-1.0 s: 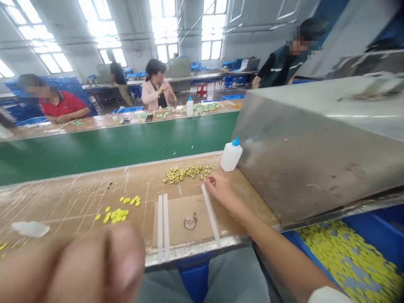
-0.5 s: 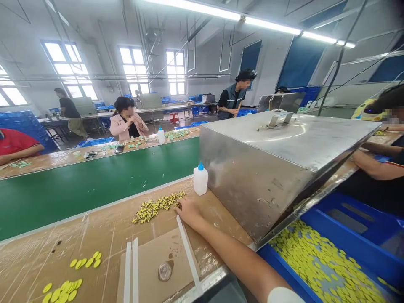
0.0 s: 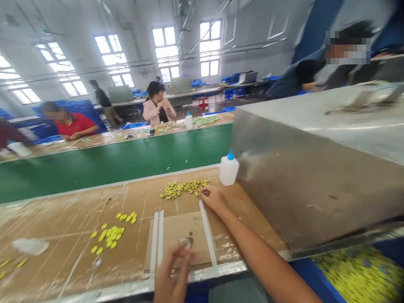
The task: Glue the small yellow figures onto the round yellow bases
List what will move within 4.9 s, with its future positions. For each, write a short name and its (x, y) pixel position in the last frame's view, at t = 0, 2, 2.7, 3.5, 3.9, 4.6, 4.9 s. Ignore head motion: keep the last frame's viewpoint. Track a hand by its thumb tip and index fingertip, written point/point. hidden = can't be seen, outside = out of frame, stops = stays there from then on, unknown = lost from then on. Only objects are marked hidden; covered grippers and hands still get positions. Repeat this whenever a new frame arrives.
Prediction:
small yellow and black figure: hidden (198, 202) (199, 206) (186, 235) (180, 240) stops
right hand: (198, 193)/(201, 193) (194, 204)/(194, 203) (194, 208)/(194, 206) (190, 234)/(188, 230) (185, 240)/(179, 238) stops

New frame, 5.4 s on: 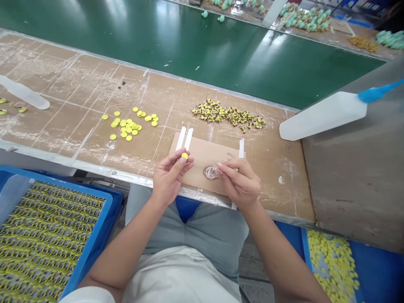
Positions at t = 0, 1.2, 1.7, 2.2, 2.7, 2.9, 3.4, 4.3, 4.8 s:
round yellow base: (184, 156) (211, 183) (210, 188) (208, 189) (209, 190) (209, 191) (210, 191) (217, 246) (217, 234)
small yellow and black figure: (218, 168) (223, 183) (220, 187) (215, 190) (215, 190) (214, 191) (216, 192) (223, 238) (222, 228)
left hand: (187, 158)/(184, 150) (210, 186)/(209, 175) (211, 191)/(209, 180) (209, 193)/(207, 181) (211, 195)/(208, 183) (210, 196)/(207, 184) (212, 196)/(209, 185) (220, 260)/(209, 236) (219, 251)/(212, 217)
right hand: (221, 171)/(219, 166) (231, 185)/(234, 181) (227, 190)/(232, 186) (221, 192)/(227, 189) (221, 194)/(226, 192) (219, 193)/(222, 190) (219, 192)/(223, 187) (221, 236)/(229, 230) (221, 230)/(230, 225)

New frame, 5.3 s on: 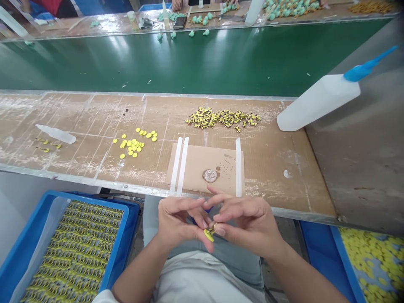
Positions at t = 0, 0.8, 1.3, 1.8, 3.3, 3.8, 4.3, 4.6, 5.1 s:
round yellow base: (209, 236) (205, 236) (207, 233) (207, 234) (201, 219) (203, 222) (204, 227) (204, 217) (204, 219)
small yellow and black figure: (211, 229) (206, 228) (207, 227) (206, 227) (201, 210) (203, 212) (207, 217) stops
left hand: (213, 256)/(203, 201) (211, 254)/(200, 203) (212, 252)/(193, 185) (212, 251)/(193, 185) (207, 232)/(179, 179) (210, 234)/(187, 179) (208, 245)/(195, 183) (210, 232)/(192, 183) (211, 233)/(181, 180)
right hand: (214, 229)/(216, 224) (209, 233)/(211, 227) (209, 226)/(208, 223) (207, 227)/(207, 224) (209, 221)/(209, 221) (210, 220)/(207, 226) (210, 221)/(209, 205) (206, 212)/(207, 205) (208, 214)/(211, 209)

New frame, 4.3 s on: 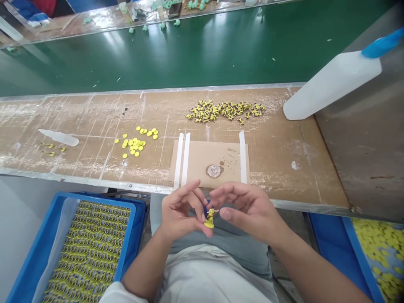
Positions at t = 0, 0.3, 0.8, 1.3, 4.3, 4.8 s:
round yellow base: (209, 225) (208, 215) (208, 217) (206, 209) hidden hidden
left hand: (213, 243)/(197, 181) (215, 229)/(194, 181) (216, 231)/(182, 179) (207, 215)/(182, 189) outside (58, 228)/(56, 220)
right hand: (214, 218)/(213, 202) (210, 210)/(211, 203) (212, 212)/(215, 206) (217, 214)/(219, 212) unknown

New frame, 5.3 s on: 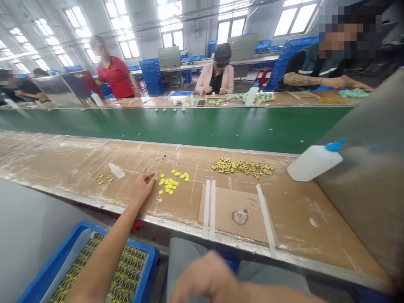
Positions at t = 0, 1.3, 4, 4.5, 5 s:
small yellow and black figure: hidden (254, 179) (258, 182) (257, 183) (262, 186)

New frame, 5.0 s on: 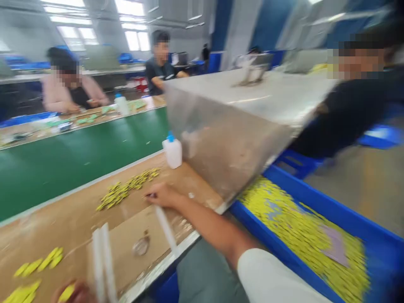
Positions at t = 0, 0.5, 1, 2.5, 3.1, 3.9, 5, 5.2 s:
round yellow base: hidden (88, 279) (91, 276) (90, 277) (93, 283) (115, 287) (118, 284) (118, 284)
small yellow and black figure: (151, 195) (139, 216) (132, 247) (130, 251) (137, 235) (119, 279) (117, 282) (117, 282)
right hand: (148, 199)/(145, 197) (139, 217)/(139, 211) (138, 242)/(130, 244) (138, 244)/(125, 251) (142, 233)/(134, 230) (128, 274)/(121, 271) (128, 275)/(116, 279) (128, 275)/(116, 279)

